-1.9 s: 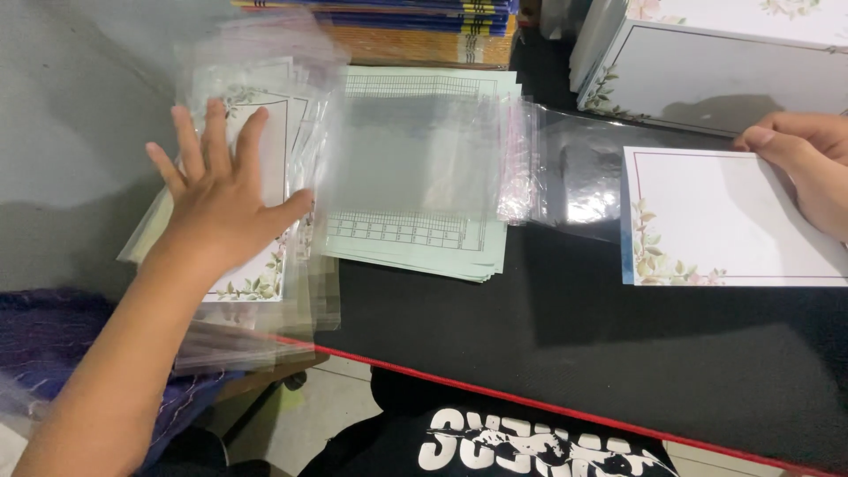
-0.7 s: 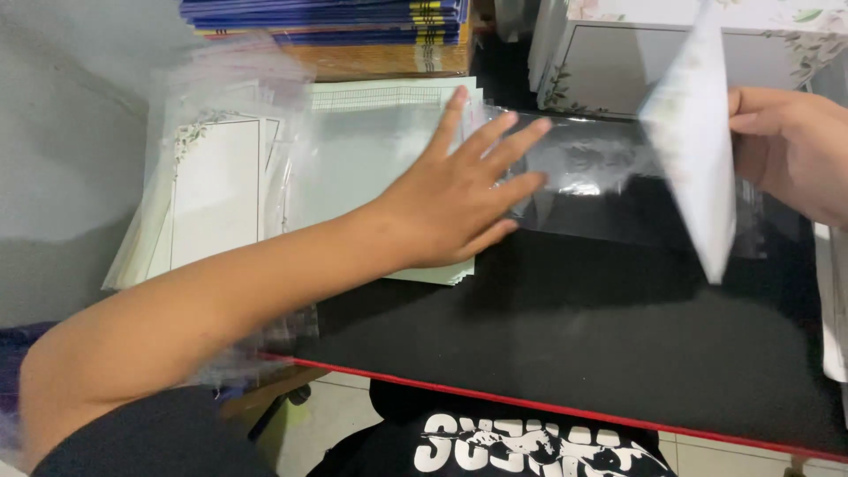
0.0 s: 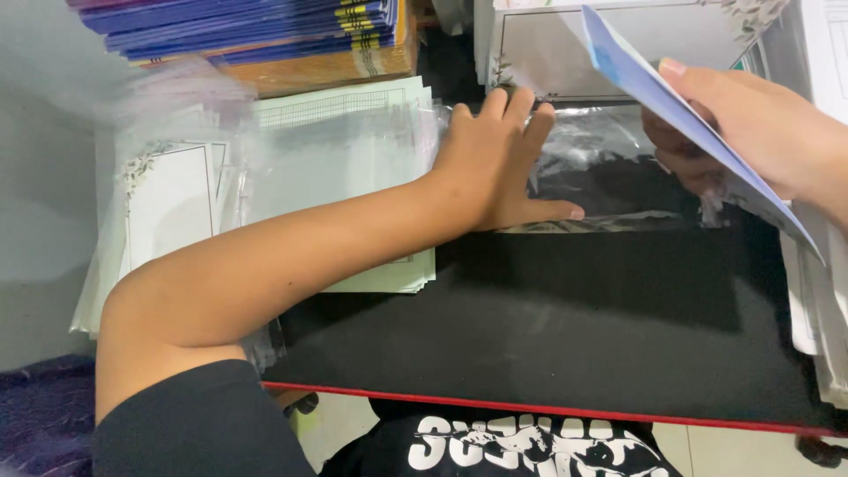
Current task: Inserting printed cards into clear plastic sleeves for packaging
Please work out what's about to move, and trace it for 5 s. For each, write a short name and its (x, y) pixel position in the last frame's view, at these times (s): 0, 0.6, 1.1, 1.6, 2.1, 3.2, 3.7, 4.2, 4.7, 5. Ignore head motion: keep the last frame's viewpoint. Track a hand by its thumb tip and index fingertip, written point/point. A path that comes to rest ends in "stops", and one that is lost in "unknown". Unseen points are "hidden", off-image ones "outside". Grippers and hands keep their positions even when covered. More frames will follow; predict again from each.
white floral-bordered card: (689, 122) (684, 116) (681, 118) (782, 102) (672, 104) (743, 114) (696, 121) (698, 156) (676, 222) (677, 236)
clear plastic sleeve: (590, 168) (588, 228) (592, 242) (602, 236) (485, 255) (460, 264) (431, 276) (424, 288) (413, 282) (418, 286)
left hand: (579, 215)/(541, 116) (577, 187)/(557, 133) (563, 187)/(553, 156) (572, 160)/(586, 163) (458, 202)/(452, 172) (546, 335)/(574, 257) (504, 254)/(502, 260) (485, 270)/(488, 251) (473, 247)/(466, 246) (486, 251)/(486, 246)
right hand: (660, 68)/(679, 142) (677, 56)/(673, 145) (676, 60)/(666, 133) (717, 13)/(707, 103) (698, 42)/(672, 69) (708, 38)/(705, 103) (709, 36)/(686, 59) (681, 69)/(655, 88) (629, 157)/(607, 165) (641, 170)/(602, 177)

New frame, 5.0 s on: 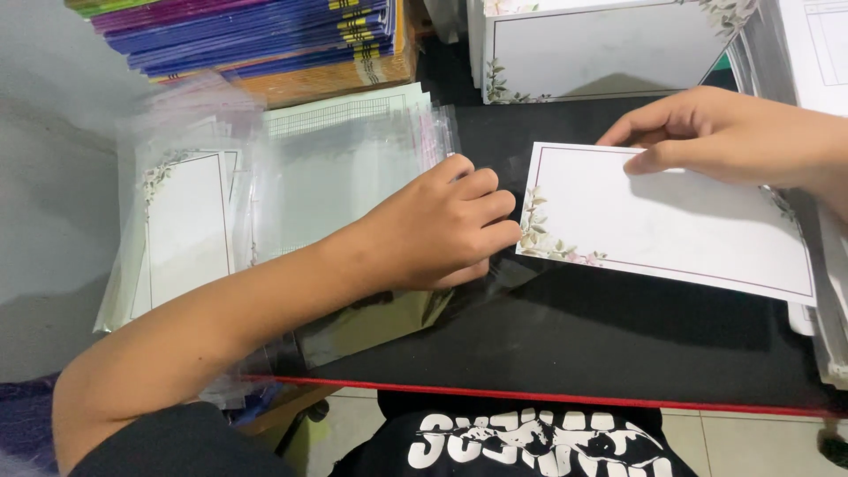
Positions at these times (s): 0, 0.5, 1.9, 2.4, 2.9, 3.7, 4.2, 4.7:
white floral-bordered card: (665, 220) (650, 218) (660, 251) (651, 256) (646, 252) (640, 233) (620, 260) (582, 143)
clear plastic sleeve: (417, 274) (419, 280) (428, 296) (426, 295) (427, 289) (434, 287) (441, 304) (464, 259)
left hand: (482, 240)/(481, 234) (482, 233)/(471, 234) (502, 237)/(495, 180) (489, 224)/(483, 197) (489, 215)/(486, 215) (503, 206)/(529, 172) (514, 237)/(550, 191) (479, 154)/(499, 115)
right hand: (627, 159)/(592, 167) (614, 161)/(580, 165) (607, 211)/(562, 210) (600, 218)/(584, 213) (598, 213)/(559, 207) (599, 194)/(561, 188) (591, 220)/(555, 205) (643, 75)/(653, 7)

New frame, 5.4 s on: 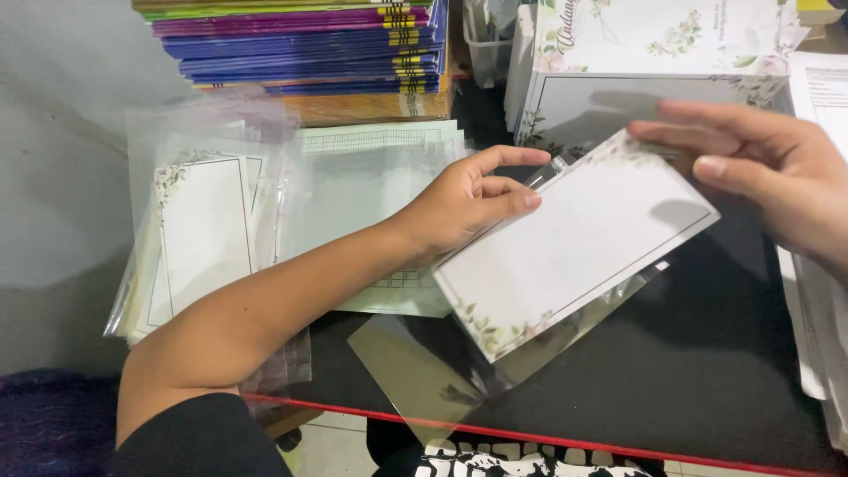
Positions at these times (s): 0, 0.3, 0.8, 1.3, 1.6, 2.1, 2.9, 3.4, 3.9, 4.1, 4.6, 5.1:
white floral-bordered card: (575, 246) (544, 269) (558, 268) (575, 285) (564, 301) (556, 329) (583, 317) (583, 301) (596, 292) (597, 292) (596, 289) (602, 285)
clear plastic sleeve: (504, 298) (512, 294) (545, 291) (566, 296) (560, 292) (553, 291) (572, 285) (571, 272) (583, 263) (584, 263) (582, 264) (589, 269)
left hand: (535, 199)/(546, 161) (538, 199)/(549, 163) (541, 193)/(552, 161) (541, 194)/(551, 165) (536, 187)/(535, 181) (534, 182)/(541, 179) (545, 207)/(558, 197) (534, 198)/(543, 187) (536, 193)/(542, 191) (537, 192)/(551, 187) (536, 198)/(553, 180) (530, 193)/(552, 174)
right hand: (694, 164)/(658, 108) (661, 219)/(612, 163) (645, 209)/(609, 167) (645, 195)/(612, 173) (636, 225)/(598, 185) (631, 234)/(597, 219) (643, 211)/(632, 181) (642, 198)/(615, 173) (645, 189)/(612, 171) (648, 190)/(614, 167) (645, 192)/(614, 165) (648, 186)/(620, 160)

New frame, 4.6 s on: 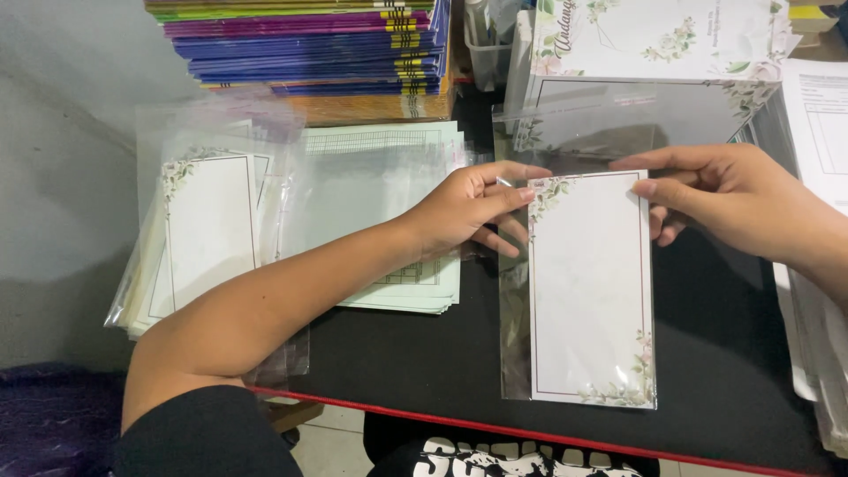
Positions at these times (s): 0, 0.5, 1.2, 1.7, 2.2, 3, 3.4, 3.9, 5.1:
clear plastic sleeve: (578, 262) (585, 268) (586, 282) (587, 283) (592, 281) (584, 282) (583, 279) (577, 273) (575, 272)
left hand: (532, 197)/(550, 180) (527, 192)/(549, 174) (526, 194)/(546, 183) (525, 191)/(540, 189) (519, 180)/(531, 183) (535, 207)/(537, 165) (539, 219)/(541, 214) (538, 219)/(538, 210) (537, 212)/(530, 210)
right hand: (640, 193)/(610, 167) (642, 187)/(616, 162) (645, 185)/(618, 171) (646, 179)/(622, 182) (653, 174)/(628, 179) (645, 195)/(625, 159) (644, 193)/(624, 158) (636, 195)/(624, 193) (633, 210)/(643, 229)

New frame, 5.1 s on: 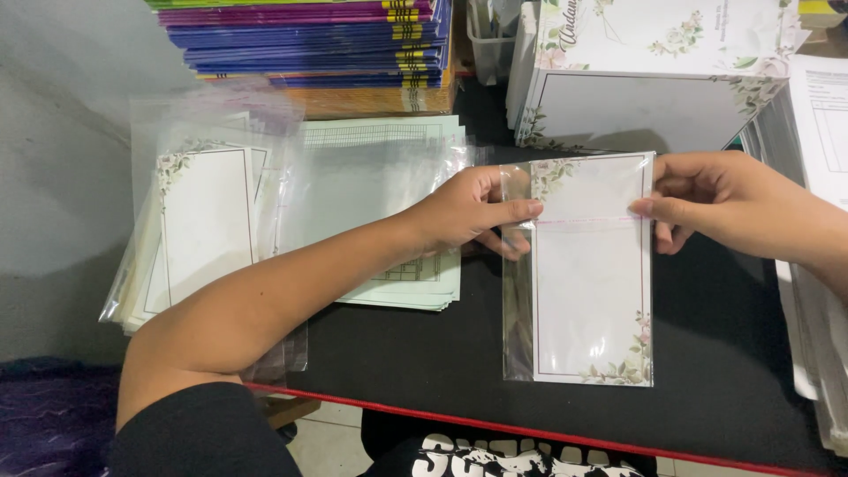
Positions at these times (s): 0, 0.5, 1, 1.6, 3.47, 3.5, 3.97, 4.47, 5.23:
white floral-bordered card: (592, 269) (592, 263) (591, 262) (590, 262) (621, 228) (620, 246) (645, 240) (546, 255) (460, 249)
clear plastic sleeve: (578, 269) (580, 264) (579, 263) (578, 263) (618, 226) (615, 241) (634, 236) (539, 252) (452, 249)
left hand: (540, 208)/(533, 206) (536, 206)/(537, 188) (537, 204)/(527, 198) (537, 205)/(527, 202) (581, 229)/(588, 241) (585, 220)/(595, 225) (570, 170)/(579, 173) (529, 164)/(525, 173) (423, 188)/(416, 207)
right hand: (637, 207)/(647, 226) (662, 173)/(639, 117) (649, 183)/(630, 129) (651, 185)/(630, 139) (770, 202)/(726, 169) (766, 207)/(734, 170) (773, 178)/(727, 173) (247, 231)/(227, 228) (169, 179)/(183, 193)

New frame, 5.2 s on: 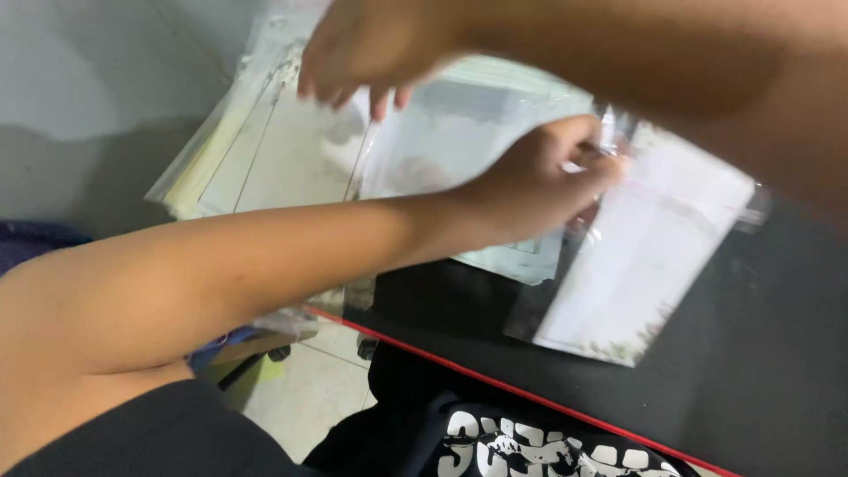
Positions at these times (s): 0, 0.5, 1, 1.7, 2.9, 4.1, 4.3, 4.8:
white floral-bordered card: (643, 245) (380, 99) (333, 137) (308, 156) (309, 156) (322, 147) (311, 146) (307, 148)
clear plastic sleeve: (631, 242) (370, 104) (321, 141) (298, 154) (298, 156) (312, 147) (300, 146) (297, 147)
left hand: (618, 166)/(594, 185) (275, 53)/(262, 8) (190, 109)/(157, 41) (226, 151)/(217, 89) (262, 127)/(247, 64) (346, 196)/(299, 94) (353, 219)/(320, 135) (350, 222)/(320, 145)

